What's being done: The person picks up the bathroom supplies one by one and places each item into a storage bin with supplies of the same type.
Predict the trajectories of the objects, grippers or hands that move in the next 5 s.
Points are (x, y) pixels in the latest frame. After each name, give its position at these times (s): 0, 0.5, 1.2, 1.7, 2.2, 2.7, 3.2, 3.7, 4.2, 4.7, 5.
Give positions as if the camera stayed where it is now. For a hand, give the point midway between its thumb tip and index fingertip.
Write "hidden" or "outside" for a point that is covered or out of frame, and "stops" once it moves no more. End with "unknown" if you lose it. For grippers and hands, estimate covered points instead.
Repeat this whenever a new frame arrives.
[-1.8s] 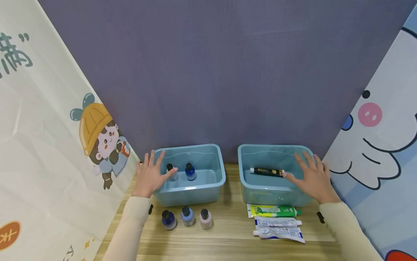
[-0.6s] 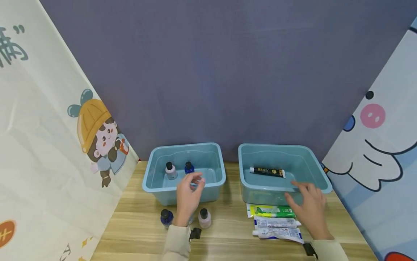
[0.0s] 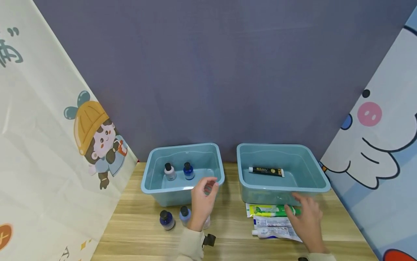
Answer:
left hand: (220, 183) (234, 185) (245, 183) (244, 177) stops
right hand: (293, 203) (287, 211) (280, 223) (277, 230) (277, 233) (278, 235) stops

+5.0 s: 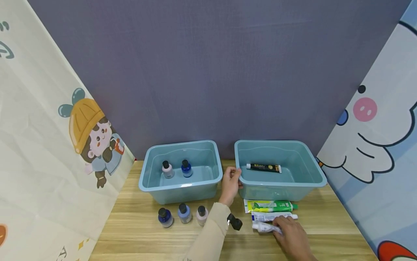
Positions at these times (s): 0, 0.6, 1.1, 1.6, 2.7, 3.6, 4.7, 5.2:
white and blue toothpaste tube: (276, 229) (279, 221) (283, 211) (285, 200) (282, 182) (280, 172) (280, 164) (280, 161)
right hand: (276, 232) (282, 225) (287, 215) (288, 204) (283, 183) (283, 175) (284, 167) (283, 164)

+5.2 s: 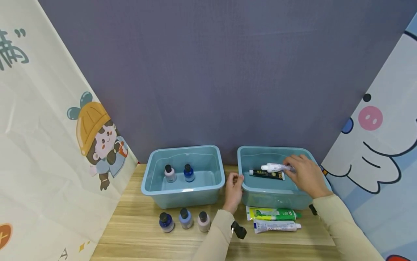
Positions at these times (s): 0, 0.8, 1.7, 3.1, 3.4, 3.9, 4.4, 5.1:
white and blue toothpaste tube: (283, 167) (279, 164) (275, 164) (270, 163) (270, 163) (270, 164) (268, 179) (268, 179)
right hand: (286, 170) (284, 166) (280, 165) (275, 166) (275, 166) (275, 166) (275, 165) (275, 162)

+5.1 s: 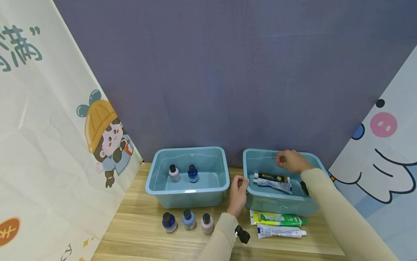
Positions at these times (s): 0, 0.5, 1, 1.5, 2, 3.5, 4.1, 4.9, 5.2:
right hand: (281, 166) (284, 170) (287, 185) (288, 198) (284, 216) (277, 236) stops

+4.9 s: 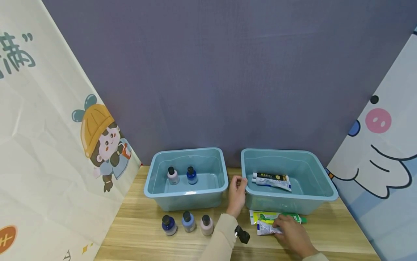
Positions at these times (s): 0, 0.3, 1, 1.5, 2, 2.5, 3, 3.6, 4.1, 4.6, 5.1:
white and blue toothpaste tube: (279, 229) (279, 230) (280, 231) (280, 232) (280, 233) (279, 231) (279, 231) (281, 228) (281, 225) (285, 222) (285, 221)
right hand: (277, 235) (278, 235) (279, 235) (279, 237) (278, 239) (279, 236) (278, 236) (282, 233) (283, 226) (288, 223) (288, 222)

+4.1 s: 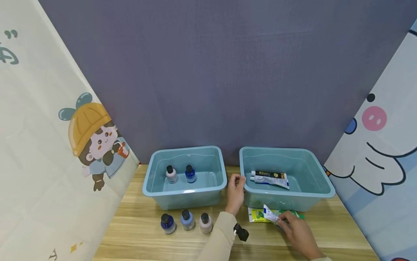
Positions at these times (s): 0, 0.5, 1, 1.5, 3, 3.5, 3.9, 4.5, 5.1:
white and blue toothpaste tube: (280, 222) (283, 220) (283, 218) (284, 219) (286, 209) (290, 200) (291, 192) (291, 183) (288, 175)
right hand: (281, 224) (286, 221) (286, 219) (284, 217) (284, 210) (287, 201) (288, 193) (289, 185) (287, 177)

